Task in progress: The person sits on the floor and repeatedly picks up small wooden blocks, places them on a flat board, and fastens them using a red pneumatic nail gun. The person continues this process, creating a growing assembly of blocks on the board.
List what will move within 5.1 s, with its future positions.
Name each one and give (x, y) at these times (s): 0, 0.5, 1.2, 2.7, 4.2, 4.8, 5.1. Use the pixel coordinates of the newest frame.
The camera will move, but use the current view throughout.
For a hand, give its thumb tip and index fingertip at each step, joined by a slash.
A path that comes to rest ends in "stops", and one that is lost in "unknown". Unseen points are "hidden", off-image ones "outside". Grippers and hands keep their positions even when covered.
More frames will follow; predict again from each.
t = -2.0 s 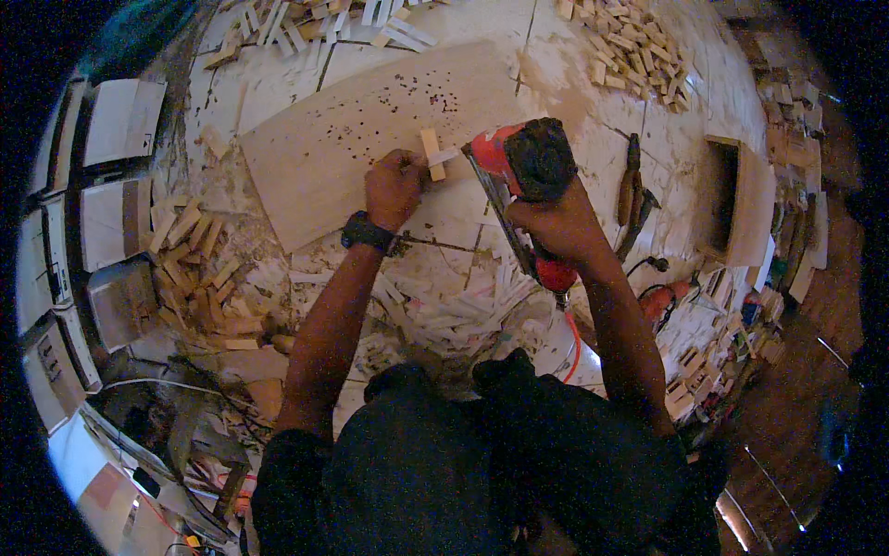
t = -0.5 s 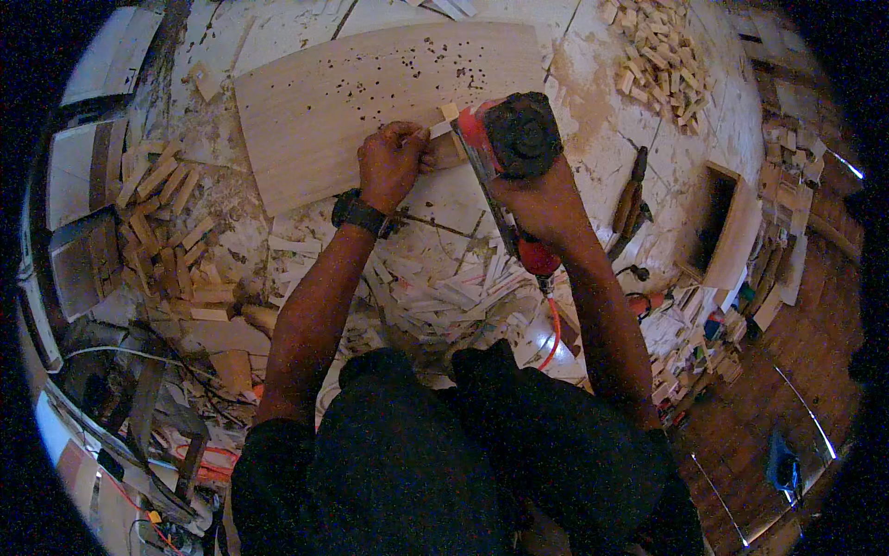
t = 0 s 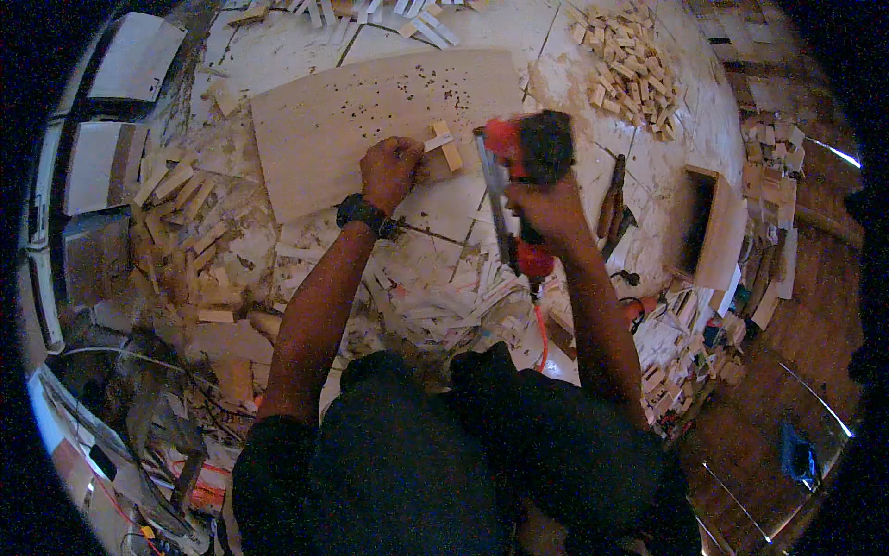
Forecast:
red pneumatic nail gun: (524, 174) (580, 224) (573, 222) (498, 189) (587, 225) stops
thin white strip: hidden hidden (434, 254) (427, 162) hidden hidden hidden
left hand: (420, 145)/(412, 147) (421, 277)/(428, 258) (426, 262)/(428, 255) (414, 173)/(395, 159) (240, 102)/(216, 106) (191, 155)/(176, 149) (167, 166)/(159, 158)
right hand: (507, 184)/(511, 156) (562, 231)/(573, 204) (558, 232)/(568, 208) (479, 205)/(487, 184) (569, 236)/(583, 209) (574, 245)/(582, 221) (570, 245)/(580, 221)

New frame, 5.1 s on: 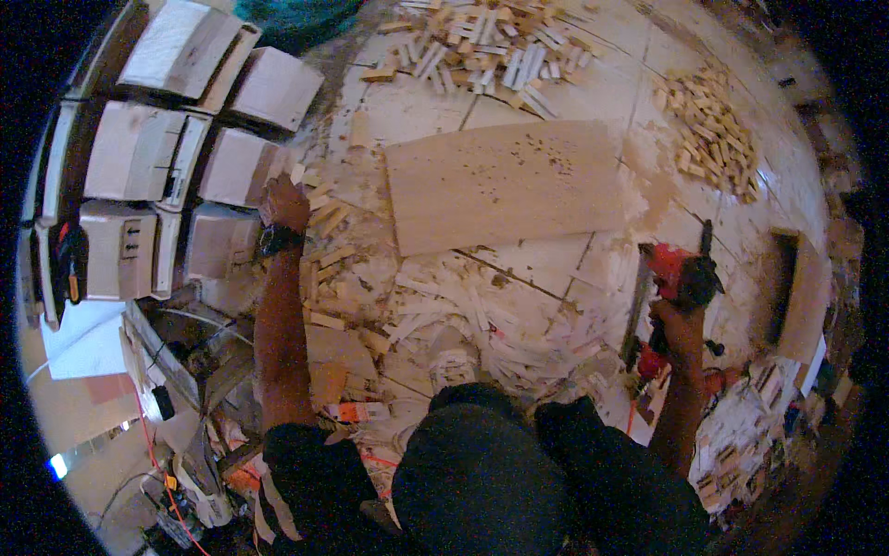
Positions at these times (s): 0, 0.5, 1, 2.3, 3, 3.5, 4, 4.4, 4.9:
red pneumatic nail gun: (674, 292) (675, 300) (673, 297) (599, 245) (591, 241) (608, 240) (674, 286) (666, 290) (627, 272)
small wooden block: (296, 175) (553, 205) (555, 214) stops
thin white strip: hidden hidden hidden hidden hidden hidden hidden (501, 275) (542, 224)
left hand: (303, 188)/(296, 180) (558, 216)/(541, 194) (576, 283)/(576, 269) (534, 209)/(526, 215) (535, 209)/(527, 211) (536, 206)/(525, 209) (476, 299)/(485, 290) (489, 284)/(490, 277) (533, 236)/(527, 238)
right hand: (655, 304)/(665, 283) (660, 307)/(672, 287) (654, 308)/(665, 293) (588, 263)/(589, 229) (576, 251)/(579, 227) (591, 254)/(596, 235) (652, 295)/(665, 277) (643, 299)/(655, 280) (607, 286)/(616, 260)

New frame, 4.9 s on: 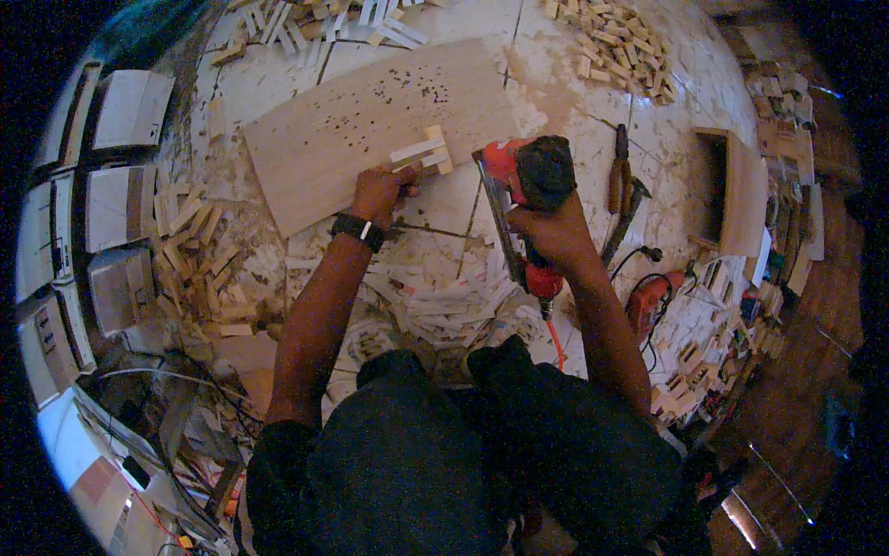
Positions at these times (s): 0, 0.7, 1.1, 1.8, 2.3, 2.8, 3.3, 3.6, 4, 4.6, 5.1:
red pneumatic nail gun: (531, 195) (501, 186) (500, 186) (491, 187) (577, 181) (587, 203) (584, 200) (589, 204) (600, 211) (601, 211) (594, 221)
small wooden block: hidden hidden hidden hidden hidden hidden hidden hidden hidden (256, 186) (455, 120)
small wooden block: hidden hidden hidden hidden hidden hidden hidden hidden hidden (250, 191) (407, 128)
left hand: (420, 176)/(415, 180) (433, 175)/(427, 183) (432, 169)/(434, 173) (431, 172)/(431, 175) (427, 163)/(429, 171) (277, 114)/(257, 105) (230, 226)/(209, 200) (220, 236)/(212, 215) (218, 218)/(195, 204) (273, 189)/(249, 174) (410, 141)/(383, 110)
right hand: (510, 215)/(515, 184) (486, 206)/(489, 182) (484, 206)/(486, 181) (472, 202)/(476, 173) (550, 196)/(558, 181) (569, 216)/(580, 194) (562, 217)/(573, 193) (567, 216)/(577, 200) (576, 221)/(589, 196) (577, 220)/(593, 195) (575, 233)/(587, 210)

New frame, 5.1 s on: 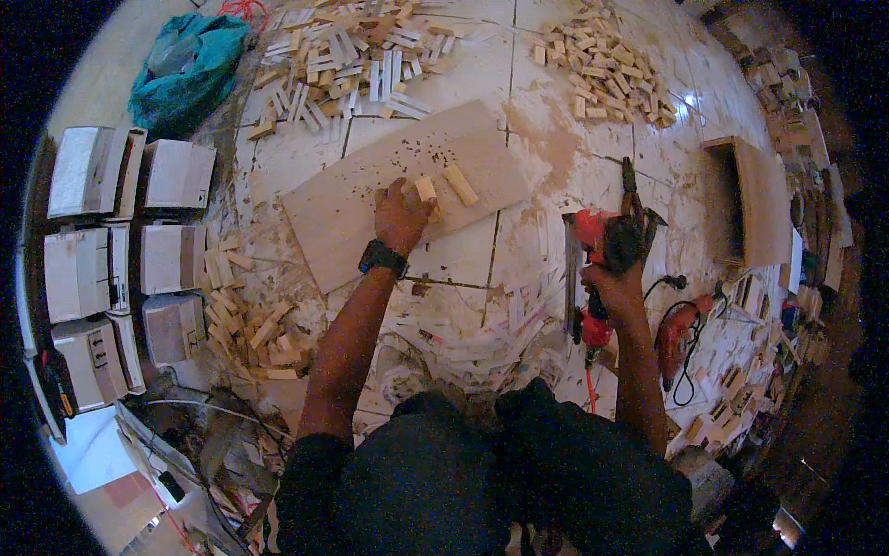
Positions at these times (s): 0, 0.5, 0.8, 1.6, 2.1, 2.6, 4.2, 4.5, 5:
red pneumatic nail gun: (603, 259) (599, 255) (605, 255) (610, 255) (607, 252) (607, 245) (529, 233) (492, 224) (480, 223)
small wooden block: (426, 192) (429, 191) (431, 194) (441, 212) stops
thin white strip: hidden hidden hidden hidden hidden (456, 266) (433, 221) stops
thin white strip: hidden hidden hidden hidden hidden (453, 260) (428, 210) stops
left hand: (431, 203)/(404, 177) (436, 204)/(411, 186) (444, 207)/(417, 196) (508, 288)/(508, 271) (516, 308)/(513, 300) (435, 257)/(430, 258) (410, 223)/(415, 235) stops
right hand: (585, 273)/(596, 249) (581, 267)/(590, 240) (586, 268)/(594, 243) (592, 269)/(602, 248) (588, 271)/(595, 248) (586, 264)/(593, 236) (515, 253)/(516, 228) (481, 244)/(477, 210) (469, 242)/(465, 215)

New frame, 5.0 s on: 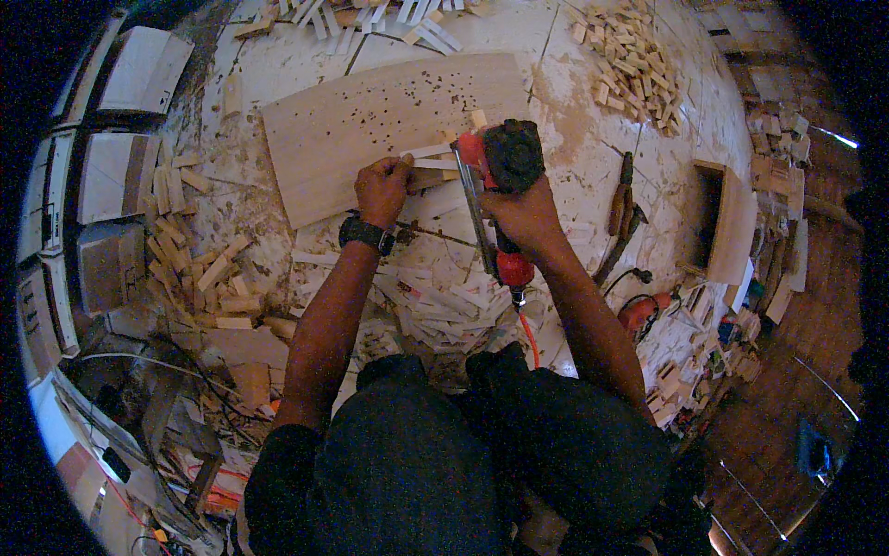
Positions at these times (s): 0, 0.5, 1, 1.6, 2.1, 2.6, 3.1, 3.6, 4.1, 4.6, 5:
red pneumatic nail gun: (500, 181) (490, 181) (481, 177) (566, 199) (582, 224) (614, 241) (608, 246) (594, 233) (605, 250) (606, 245) (601, 240)
small wooden block: (449, 158) (449, 158) (449, 158) (449, 158) (449, 158) (449, 158) (449, 158) (449, 158) (343, 119) (224, 88) (235, 88)
thin white strip: (435, 164) (431, 163) (430, 162) (436, 166) (455, 213) (514, 77) (439, 119) (404, 168) (348, 132) (338, 123) (329, 116)
thin white strip: (431, 150) (427, 152) (424, 149) (434, 149) (452, 201) hidden hidden hidden hidden hidden hidden
left hand: (411, 158)/(408, 176) (411, 156)/(406, 171) (413, 157)/(405, 167) (414, 156)/(410, 173) (438, 201)/(422, 205) (514, 74)/(505, 91) (424, 113)/(419, 111) (414, 145)/(402, 142) (341, 124)/(316, 125) (233, 96)/(207, 104) (311, 105)/(308, 91)
right hand: (483, 198)/(485, 169) (471, 201)/(473, 174) (467, 196)/(471, 169) (543, 211)/(552, 190) (566, 231)/(576, 210) (612, 218)/(606, 218) (597, 240)/(598, 229) (580, 244)/(588, 223) (591, 256)/(597, 236) (589, 252)/(596, 229) (582, 247)/(588, 224)

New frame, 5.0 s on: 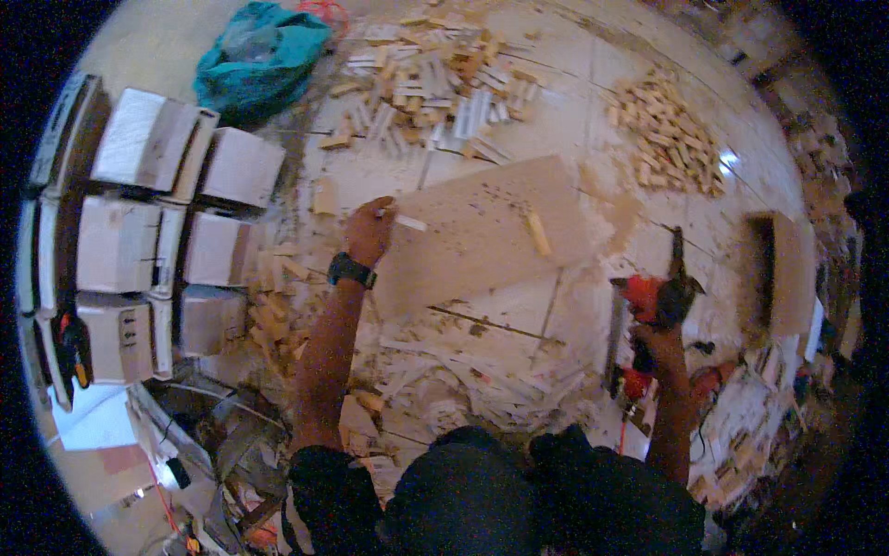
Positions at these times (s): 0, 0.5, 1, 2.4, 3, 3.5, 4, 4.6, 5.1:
red pneumatic nail gun: (651, 320) (645, 327) (645, 324) (646, 324) (582, 288) (562, 279) (556, 279) (597, 280) (634, 299)
small wooden block: (539, 234) (534, 246) (523, 259) stops
thin white strip: (408, 222) hidden hidden (496, 243) (503, 256) (507, 260) (506, 260) (507, 258) (511, 274)
left hand: (393, 213)/(389, 201) (524, 249)/(529, 242) (504, 251)/(513, 245) (483, 238)/(481, 230) (487, 266)/(486, 264) (494, 271)/(491, 268) (493, 268)/(491, 266) (493, 265)/(489, 260) (495, 267)/(495, 265)
right hand: (634, 329)/(640, 306) (631, 340)/(638, 318) (630, 335)/(638, 316) (625, 334)/(633, 314) (568, 305)/(570, 270) (544, 300)/(545, 273) (542, 296)/(541, 271) (579, 296)/(585, 276) (614, 311)/(625, 291)

